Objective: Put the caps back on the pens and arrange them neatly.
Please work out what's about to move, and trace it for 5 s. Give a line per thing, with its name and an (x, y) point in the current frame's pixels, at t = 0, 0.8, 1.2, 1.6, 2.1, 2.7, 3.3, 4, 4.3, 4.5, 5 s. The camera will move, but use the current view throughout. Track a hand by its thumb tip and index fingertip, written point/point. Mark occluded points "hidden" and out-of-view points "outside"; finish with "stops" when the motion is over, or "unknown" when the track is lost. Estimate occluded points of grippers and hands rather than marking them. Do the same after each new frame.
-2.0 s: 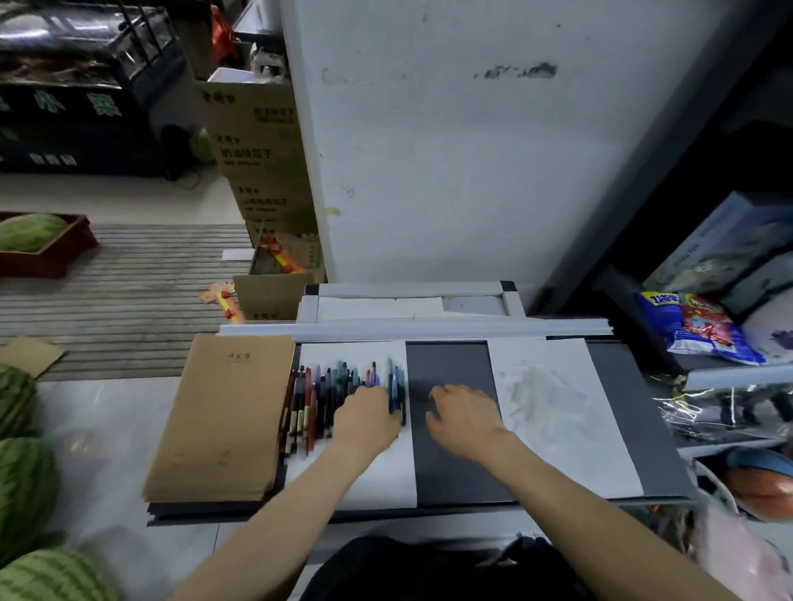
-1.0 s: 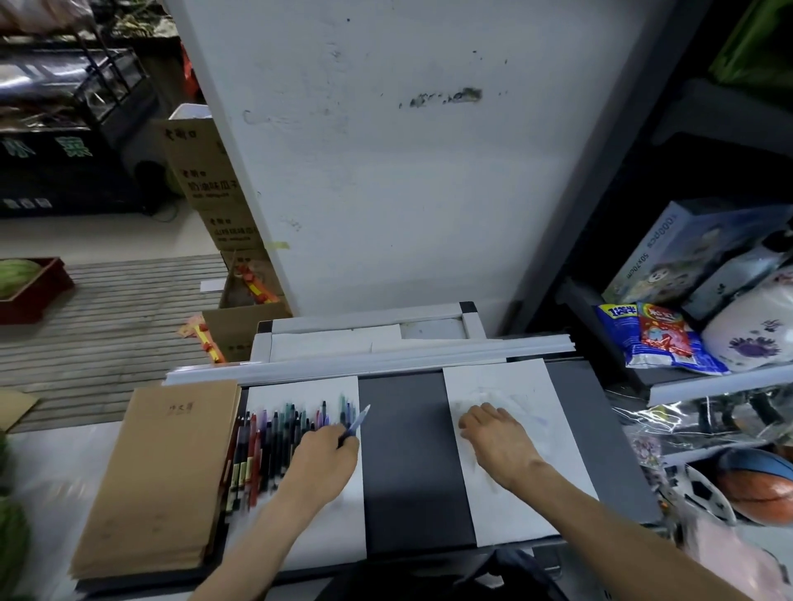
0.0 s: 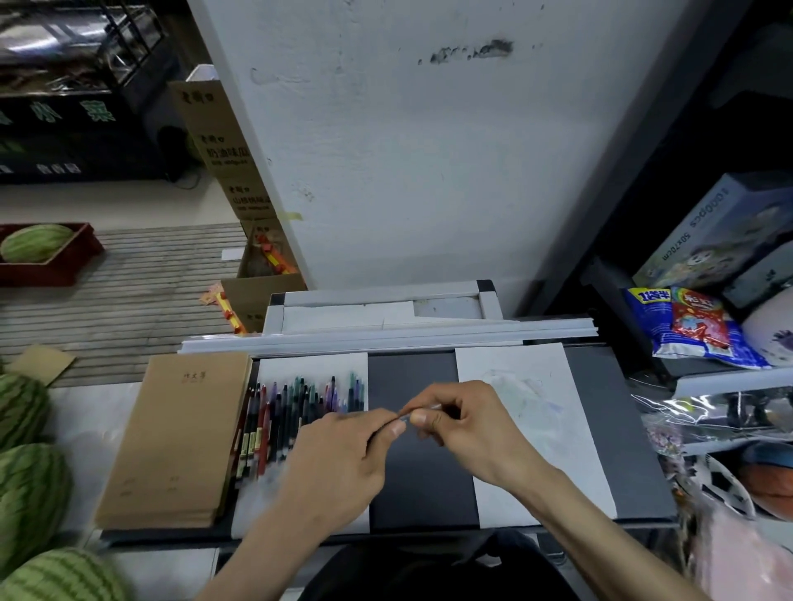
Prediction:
blue pen: (394, 423) (390, 397) (390, 394) (398, 390) stops
green pen: hidden hidden hidden (362, 403) (364, 398) (417, 423) (435, 432) (387, 391) (393, 387) (399, 391) (392, 396)
clear pen cap: (419, 411) (393, 362) (387, 361) (395, 360) stops
clear pen cap: hidden hidden hidden hidden (475, 415) (453, 407) (443, 427) (382, 361) (382, 359) (385, 361) (373, 363)
left hand: (397, 421)/(399, 426) (389, 380)/(374, 395) (391, 377)/(375, 392) (367, 399)/(352, 401) (361, 410)/(352, 415) (410, 418)/(402, 436) (437, 434)/(424, 447) (380, 387)/(385, 393) (386, 382)/(378, 394) (388, 389)/(380, 396) (357, 412)/(339, 431)
right hand: (419, 413)/(407, 419) (504, 458)/(497, 440) (511, 485)/(489, 448) (502, 471)/(489, 449) (477, 407)/(477, 416) (457, 406)/(447, 407) (453, 425)/(445, 434) (511, 464)/(505, 443) (515, 491)/(504, 456) (511, 491)/(504, 459) (496, 448)/(488, 432)

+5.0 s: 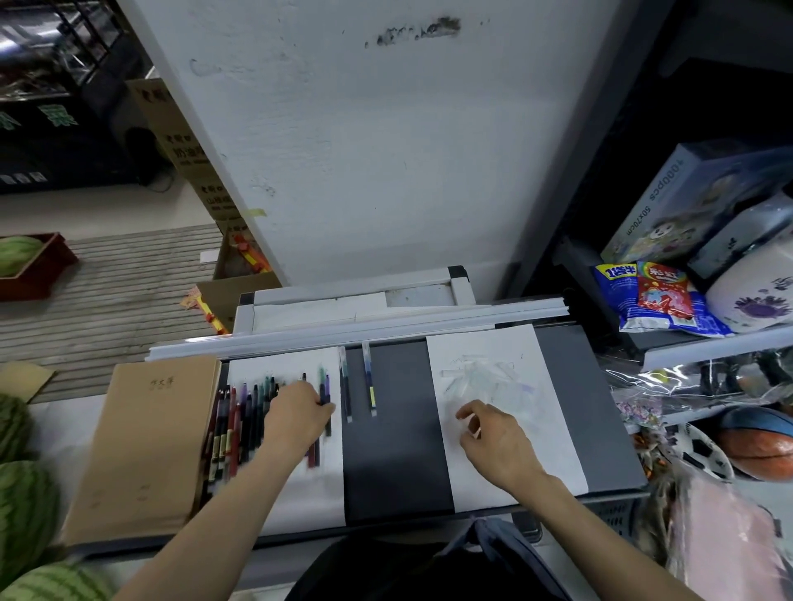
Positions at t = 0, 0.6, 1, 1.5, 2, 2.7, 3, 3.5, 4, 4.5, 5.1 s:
purple pen: (327, 406) (334, 385) (374, 411) (373, 414) (394, 439) (350, 399) (361, 391) stops
light blue pen: hidden hidden hidden hidden hidden hidden hidden hidden (319, 415) (345, 409) (391, 416)
clear pen cap: (472, 421) (435, 404) (424, 392) (414, 396) (410, 433) (356, 371) (358, 360) stops
clear pen cap: hidden hidden hidden hidden hidden hidden hidden hidden (444, 416) (430, 394) (423, 394)
left hand: (329, 407)/(311, 427) (333, 394)/(325, 416) (370, 411)/(370, 430) (374, 414)/(374, 430) (389, 440)/(387, 446) (347, 392)/(343, 411) (357, 382)/(347, 400) (329, 408)/(329, 418) (316, 438)/(310, 440) (341, 416)/(345, 431) (394, 414)/(392, 437)
right hand: (467, 433)/(459, 418) (433, 403)/(428, 394) (420, 390)/(411, 390) (407, 395)/(400, 394) (425, 426)/(420, 443) (495, 457)/(486, 432) (506, 454)/(487, 429) (501, 464)/(483, 447) (444, 416)/(439, 415) (430, 400)/(421, 384) (438, 378)/(434, 380)

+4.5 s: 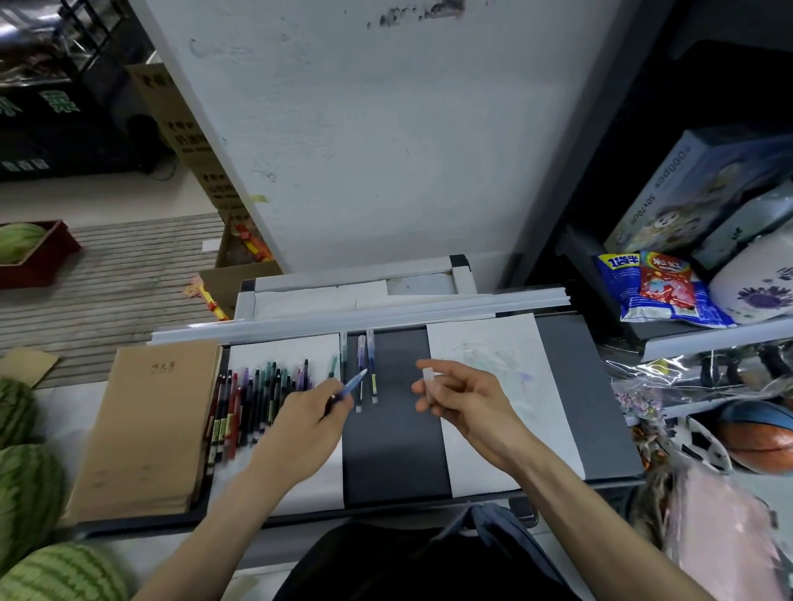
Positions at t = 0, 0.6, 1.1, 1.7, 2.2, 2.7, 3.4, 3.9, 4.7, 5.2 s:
light blue pen: (343, 392) (389, 396) (412, 402) (359, 373) (358, 380) (350, 377) stops
pink pen: hidden hidden (311, 432) (311, 432) (311, 432) (311, 432) (321, 407) (391, 407) (421, 390) (422, 387)
clear pen cap: (429, 379) (422, 377) (430, 376) (367, 356) (357, 348) (351, 349) stops
clear pen cap: hidden hidden hidden hidden hidden (500, 426) (451, 426) (444, 372) (433, 371) (419, 371)
left hand: (340, 400)/(344, 415) (392, 397)/(390, 420) (410, 404)/(420, 429) (362, 375)/(366, 380) (361, 368)/(349, 382) (326, 382)/(329, 382) (322, 423)/(308, 429) (395, 403)/(396, 425) (408, 394)/(422, 419) (407, 393)/(408, 415)
right hand: (429, 385)/(419, 369) (437, 362)/(432, 365) (429, 372)/(421, 373) (496, 433)/(492, 411) (510, 441)/(494, 424) (502, 430)/(501, 430) (450, 413)/(446, 392) (454, 370)/(452, 354) (435, 373)/(433, 354) (485, 421)/(480, 406)

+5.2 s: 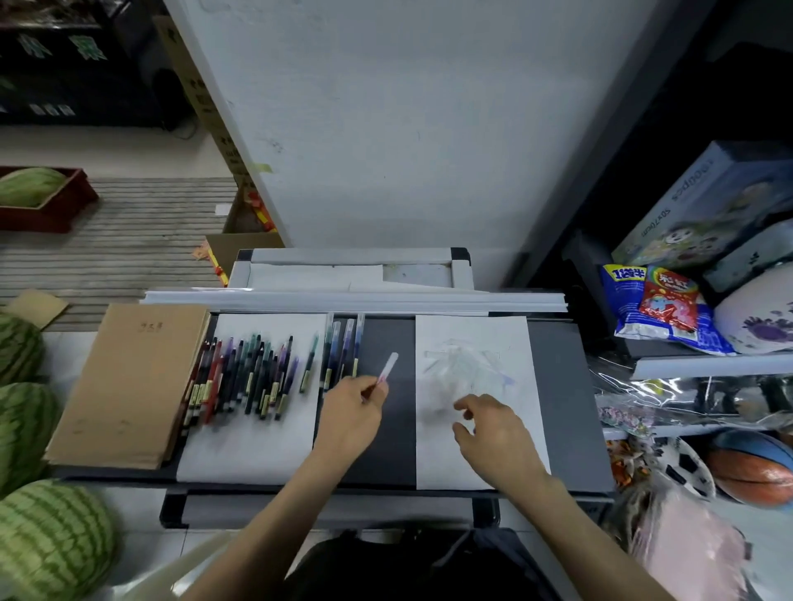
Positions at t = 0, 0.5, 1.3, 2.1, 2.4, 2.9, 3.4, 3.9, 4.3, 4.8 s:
pink pen: (377, 383) (361, 360) (291, 393) stops
teal pen: (307, 366) (307, 366) (307, 366) (322, 387) (322, 403) (330, 406) (353, 397) (371, 352) (370, 371) (365, 370)
clear pen cap: (390, 363) (375, 344) (356, 342) stops
clear pen cap: hidden hidden (384, 402) (360, 368) (341, 378) (344, 382) (365, 374) (380, 337) (371, 337) (372, 340)
left hand: (383, 382)/(380, 404) (371, 356)/(362, 371) (298, 366)/(289, 368) (313, 389)/(318, 419) (317, 401)/(324, 433) (338, 406)/(336, 430) (356, 404)/(360, 411) (380, 348)/(365, 356) (378, 353)/(366, 350) (298, 360)/(296, 362)
right hand: (457, 420)/(455, 404) (468, 442)/(458, 422) (392, 404)/(394, 396) (381, 363)/(368, 366) (364, 372)/(361, 355) (369, 379)/(366, 356) (431, 409)/(435, 389) (455, 427)/(460, 410) (429, 400)/(447, 392) (434, 407)/(443, 415)

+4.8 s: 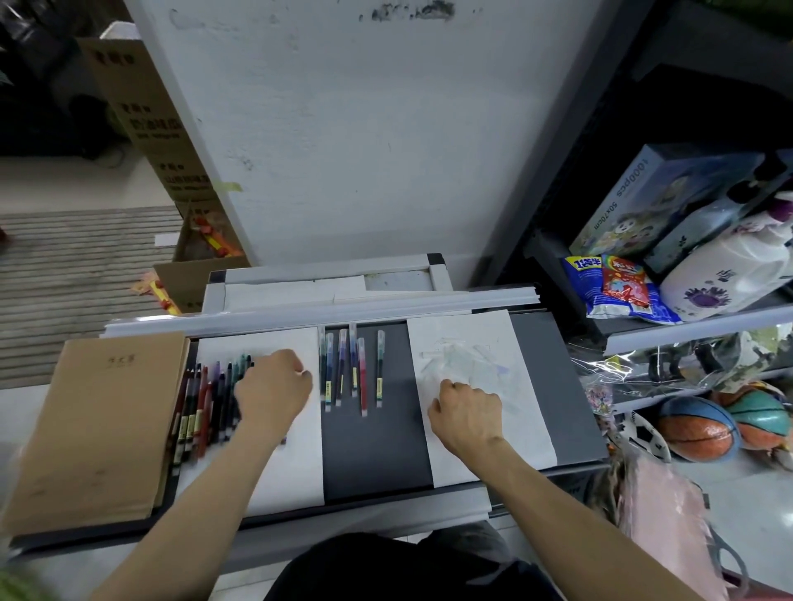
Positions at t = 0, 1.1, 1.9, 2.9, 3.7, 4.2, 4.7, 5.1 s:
dark purple pen: hidden (344, 419) (366, 416) (327, 383) stops
violet pen: hidden hidden hidden hidden hidden (300, 367) (361, 392) (365, 390)
clear pen cap: hidden (396, 396) (389, 400) (328, 349) stops
clear pen cap: hidden hidden hidden hidden (374, 401) (393, 391) (385, 367) (375, 378)
left hand: (298, 374)/(295, 377) (333, 420)/(345, 429) (368, 420)/(374, 436) (335, 377)/(322, 381) (289, 389)/(279, 394) (304, 364)/(312, 373) (359, 392)/(356, 420) (364, 383)/(372, 419)
right hand: (441, 403)/(452, 409) (413, 397)/(412, 395) (407, 390)/(400, 383) (443, 400)/(448, 394) (379, 404)/(377, 394) (395, 377)/(392, 376) (400, 357)/(388, 347) (386, 370)/(376, 364)

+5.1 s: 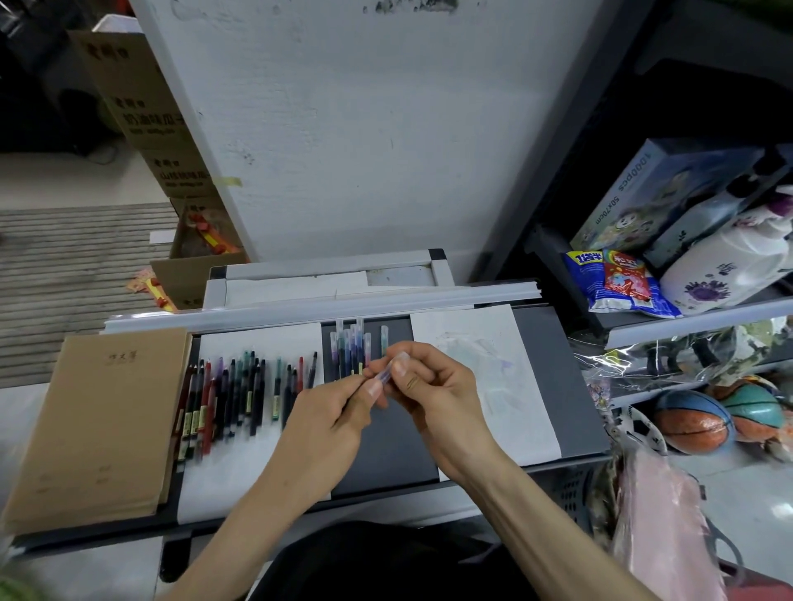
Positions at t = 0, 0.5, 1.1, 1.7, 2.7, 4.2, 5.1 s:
violet pen: (377, 383) (386, 392) (373, 363) (376, 370) stops
dark blue pen: (312, 372) (312, 372) (312, 372) (312, 372) (321, 378) (339, 368) (339, 374)
clear pen cap: (393, 368) (400, 371) (373, 330) (377, 338) stops
clear pen cap: hidden hidden hidden (462, 409) (421, 378) (353, 344) (336, 343)
left hand: (375, 376)/(383, 412) (388, 396)/(387, 423) (363, 357)/(358, 358) (370, 356)/(367, 361) (318, 384)/(306, 404) (338, 374)/(344, 386) (310, 380)/(309, 392)
right hand: (396, 363)/(386, 357) (403, 368)/(395, 357) (487, 418)/(480, 397) (466, 411)/(464, 404) (422, 375)/(417, 361) (439, 404)/(438, 382) (486, 424)/(463, 401)

